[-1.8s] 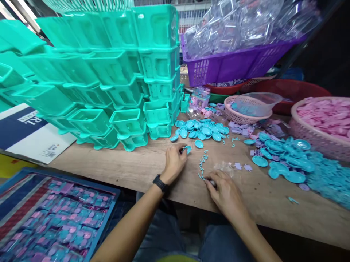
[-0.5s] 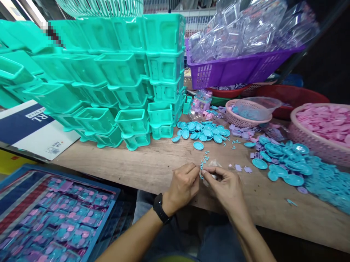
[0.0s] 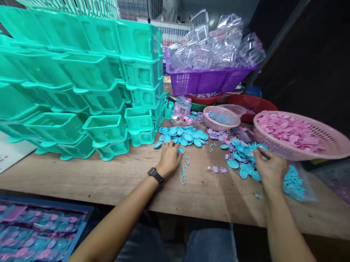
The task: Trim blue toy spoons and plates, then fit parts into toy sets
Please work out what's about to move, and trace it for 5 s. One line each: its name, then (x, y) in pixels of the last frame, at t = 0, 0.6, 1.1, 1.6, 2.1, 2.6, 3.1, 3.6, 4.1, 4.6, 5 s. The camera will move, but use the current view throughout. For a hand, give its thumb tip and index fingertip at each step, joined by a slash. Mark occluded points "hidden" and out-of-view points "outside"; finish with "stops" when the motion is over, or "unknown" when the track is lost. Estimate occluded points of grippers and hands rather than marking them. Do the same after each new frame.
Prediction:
blue toy plate: (181, 150) (167, 170) (170, 175) (173, 177) (179, 176) (180, 177) (180, 174) (205, 164) hidden hidden hidden
blue toy plate: hidden hidden hidden hidden hidden hidden hidden hidden (170, 145) (165, 172) (172, 179)
left hand: (180, 153)/(181, 148) (164, 170)/(167, 170) (169, 175)/(169, 176) (175, 174)/(174, 174) (180, 177)/(184, 176) (179, 178)/(183, 176) (178, 177)/(182, 180) (187, 167)/(186, 165) (165, 147)/(170, 145) (161, 173)/(163, 173) (167, 179)/(173, 175)
right hand: (256, 149)/(255, 151) (184, 182)/(181, 183) (186, 180)/(184, 183) (190, 178)/(190, 177) (186, 178)/(188, 178) (185, 176)/(187, 178) (184, 176)/(184, 177) (212, 163)/(212, 165) (201, 169)/(200, 170) (190, 180)/(187, 180) (194, 182)/(188, 180)

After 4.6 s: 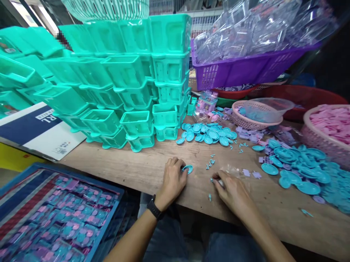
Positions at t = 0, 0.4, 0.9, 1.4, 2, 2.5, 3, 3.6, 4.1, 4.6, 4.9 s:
blue toy plate: (188, 169) (196, 176) (204, 180) (206, 179) (209, 178) (207, 178) (255, 162) hidden hidden hidden hidden
blue toy plate: (180, 141) (180, 141) (180, 141) (180, 141) (180, 141) (180, 141) (180, 141) (188, 158) (200, 170) (209, 183) (209, 182)
small blue hook: (210, 197) (210, 197) (210, 197) (210, 197) (210, 197) (210, 197) (210, 197) (211, 198) (220, 179) (214, 173) (212, 173)
left hand: (184, 169)/(186, 169) (191, 176)/(197, 172) (200, 178)/(203, 177) (204, 180)/(210, 180) (206, 180)/(212, 180) (203, 178)/(208, 182) (197, 158)/(198, 155) (184, 161)/(186, 159) (195, 169)/(197, 165) (206, 177)/(210, 174) (205, 178)/(212, 176)
right hand: (215, 180)/(211, 179) (220, 182)/(213, 180) (215, 183)/(215, 181) (212, 182)/(213, 181) (213, 180)/(215, 180) (211, 180)/(211, 180) (261, 156)/(262, 157) (211, 201)/(210, 203) (220, 181)/(219, 179) (215, 174)/(215, 173) (214, 174)/(213, 173)

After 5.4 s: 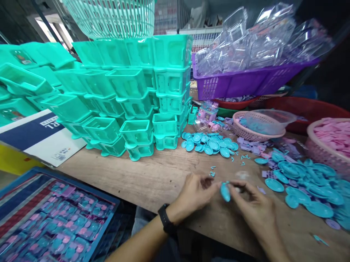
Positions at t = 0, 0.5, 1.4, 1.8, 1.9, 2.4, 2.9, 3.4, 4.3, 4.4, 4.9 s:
blue toy plate: hidden (194, 150) (203, 186) (208, 185) (209, 187) (253, 169) hidden hidden hidden hidden hidden
blue toy plate: hidden hidden hidden hidden hidden hidden (200, 151) (199, 167) (200, 175) (204, 179) (208, 183)
left hand: (214, 181)/(215, 181) (190, 151)/(192, 150) (201, 184)/(204, 183) (202, 189)/(209, 193) (202, 189)/(210, 194) (211, 174)/(215, 169) (196, 152)/(198, 151) (195, 166)/(197, 165) (206, 176)/(198, 170) (208, 177)/(199, 175) (211, 183)/(209, 183)
right hand: (234, 183)/(233, 183) (231, 175)/(230, 179) (209, 187)/(204, 184) (213, 189)/(206, 190) (213, 189)/(207, 192) (267, 174)/(263, 176) (222, 177)/(217, 177) (213, 174)/(211, 177) (226, 187)/(224, 182) (226, 186)/(225, 184) (219, 187)/(217, 187)

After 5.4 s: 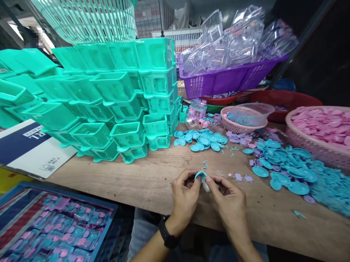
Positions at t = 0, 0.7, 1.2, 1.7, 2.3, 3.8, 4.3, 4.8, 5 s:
blue toy plate: (201, 176) (242, 156) hidden hidden hidden hidden hidden hidden hidden
blue toy plate: (195, 148) (195, 148) (194, 154) (188, 170) (197, 180) hidden hidden (192, 181) (196, 186)
left hand: (201, 175)/(203, 177) (203, 161)/(203, 157) (189, 155)/(191, 155) (191, 169)/(189, 168) (199, 174)/(203, 177) unknown
right hand: (206, 178)/(206, 180) (251, 157)/(249, 159) (223, 168)/(220, 168) (206, 167)/(205, 168) (208, 177)/(205, 177) unknown

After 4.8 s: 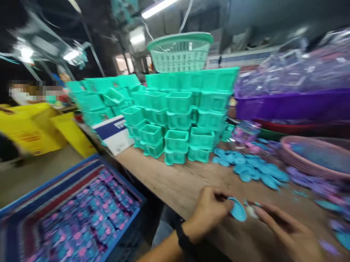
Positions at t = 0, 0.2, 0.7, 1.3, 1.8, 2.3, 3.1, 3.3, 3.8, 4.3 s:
blue toy plate: (237, 210) (246, 217) (248, 224) (260, 233) hidden hidden hidden hidden hidden hidden
blue toy plate: hidden hidden hidden hidden (246, 180) (219, 189) (222, 197) (227, 202) (238, 206) (239, 202)
left hand: (237, 206)/(237, 200) (242, 209)/(246, 208) (243, 215)/(251, 222) (256, 222)/(261, 232) (239, 177)/(241, 178) (216, 185)/(217, 187) (219, 194)/(223, 195) (224, 198)/(228, 198) (235, 204)/(242, 209) (237, 203)/(243, 207)
right hand: (256, 210)/(256, 206) (250, 211)/(246, 208) (249, 211)/(245, 209) (266, 224)/(259, 222) (336, 222)/(330, 225) (244, 204)/(240, 206) (239, 199)/(234, 192) (250, 202)/(245, 201) (245, 206)/(243, 205) (243, 205)/(241, 204)

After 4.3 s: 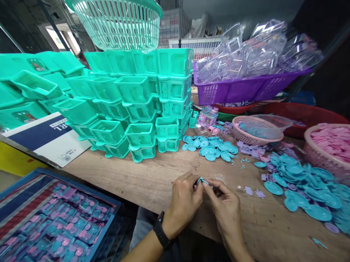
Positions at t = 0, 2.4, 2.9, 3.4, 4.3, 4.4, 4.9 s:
blue toy plate: (201, 181) hidden (282, 193) hidden hidden hidden hidden
handful of small blue hooks: hidden hidden hidden (261, 128) (217, 176) stops
right hand: (203, 183)/(202, 182) (241, 125)/(243, 125) unknown

